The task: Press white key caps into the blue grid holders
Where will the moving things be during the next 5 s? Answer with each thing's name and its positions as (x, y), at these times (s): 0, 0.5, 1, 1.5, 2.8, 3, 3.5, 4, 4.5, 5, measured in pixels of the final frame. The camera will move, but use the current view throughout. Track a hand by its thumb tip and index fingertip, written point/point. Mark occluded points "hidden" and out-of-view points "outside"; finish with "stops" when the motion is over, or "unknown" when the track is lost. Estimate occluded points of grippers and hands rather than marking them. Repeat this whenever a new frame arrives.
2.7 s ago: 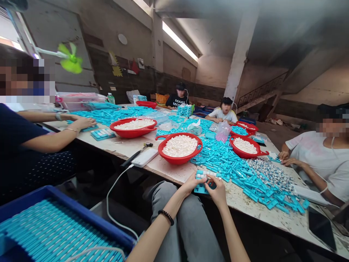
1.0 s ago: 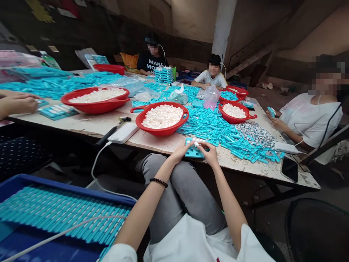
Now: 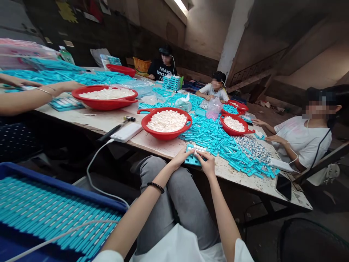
right hand: (197, 154)/(195, 151) (195, 155)/(194, 153) (195, 155)/(194, 152) (194, 155)/(193, 153) (204, 153)/(202, 151) (221, 148)/(218, 146) (244, 144)/(242, 144) (243, 144)/(242, 143) (242, 139)/(241, 138) (202, 156)/(201, 155)

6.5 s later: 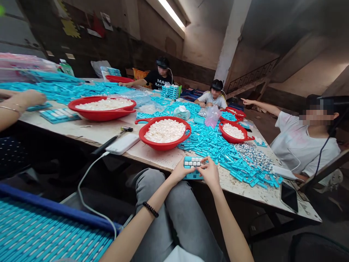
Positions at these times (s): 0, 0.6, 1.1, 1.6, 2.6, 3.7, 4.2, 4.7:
blue grid key cap holder: (194, 168) (194, 169) (193, 168) (192, 169) (193, 167) (188, 172) (189, 172) (188, 169)
left hand: (198, 168)/(195, 159) (195, 166)/(193, 160) (194, 164)/(193, 159) (194, 163)/(192, 158) (196, 166)/(193, 159) (192, 165)/(193, 157) stops
right hand: (199, 168)/(201, 163) (197, 170)/(195, 168) (197, 169)/(194, 167) (197, 168)/(194, 167) (197, 167)/(195, 167) (167, 140)/(167, 136) (165, 143)/(168, 136) (165, 138)/(164, 137)

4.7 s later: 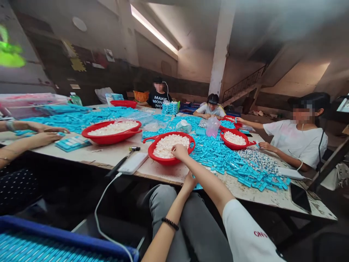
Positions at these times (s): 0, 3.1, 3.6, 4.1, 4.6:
left hand: (201, 176)/(199, 168) (205, 176)/(200, 169) (205, 174)/(201, 169) (208, 176)/(207, 169) (210, 176)/(207, 170)

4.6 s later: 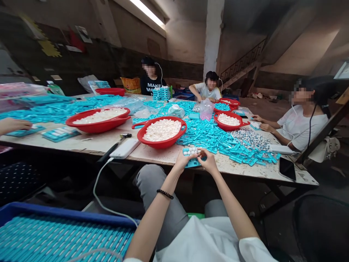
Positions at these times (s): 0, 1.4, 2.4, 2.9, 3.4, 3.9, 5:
left hand: (199, 155)/(197, 150) (190, 152)/(189, 149) (200, 167)/(196, 154) (200, 170)/(195, 156) (202, 169)/(197, 157) (201, 169)/(196, 155) (192, 168)/(192, 159)
right hand: (198, 157)/(196, 149) (194, 156)/(194, 155) (200, 160)/(190, 156) (200, 162)/(190, 156) (202, 164)/(190, 155) (202, 164)/(192, 155) (202, 159)/(195, 153)

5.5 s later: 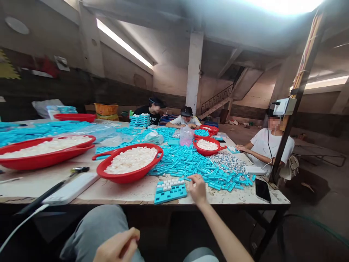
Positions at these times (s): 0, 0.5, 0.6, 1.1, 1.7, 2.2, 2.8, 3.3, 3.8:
right hand: (192, 180)/(186, 177) (223, 168)/(220, 168) (223, 167)/(221, 167) (225, 169)/(222, 168) (182, 185)/(177, 183) (177, 189)/(173, 188) (174, 187)/(172, 186) stops

